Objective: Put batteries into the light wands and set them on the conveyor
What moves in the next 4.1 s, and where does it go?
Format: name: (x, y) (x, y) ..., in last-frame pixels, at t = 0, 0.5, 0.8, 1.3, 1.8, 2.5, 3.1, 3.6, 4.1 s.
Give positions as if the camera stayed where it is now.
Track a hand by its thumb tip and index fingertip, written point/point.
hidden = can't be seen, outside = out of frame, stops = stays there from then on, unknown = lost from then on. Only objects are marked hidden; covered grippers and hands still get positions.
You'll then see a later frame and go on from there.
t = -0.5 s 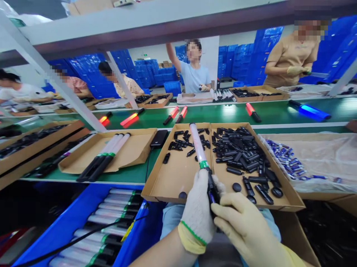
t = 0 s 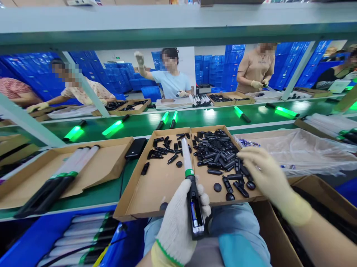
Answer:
light wand with black handle: (190, 175) (201, 182) (207, 182) (198, 183) (201, 182) (201, 179) (204, 179) (192, 176) hidden
blue and silver battery: (194, 215) (201, 225) (207, 227) (197, 228) (198, 221) (199, 214) (202, 214) hidden hidden
blue and silver battery: hidden hidden (222, 220) (216, 250) hidden hidden hidden hidden hidden
left hand: (192, 181)/(197, 179) (199, 188)/(210, 194) (204, 187)/(210, 192) (182, 190)/(201, 194) (193, 187)/(202, 187) (201, 186)/(206, 188) (201, 187)/(206, 185) (174, 191)/(186, 189) unknown
right hand: (247, 162)/(238, 157) (259, 155)/(262, 159) (235, 221)/(225, 218) (223, 246)/(200, 243) (217, 223)/(202, 226) (267, 153)/(263, 154) (257, 154)/(257, 155) (200, 216)/(198, 210) (182, 183)/(173, 180)

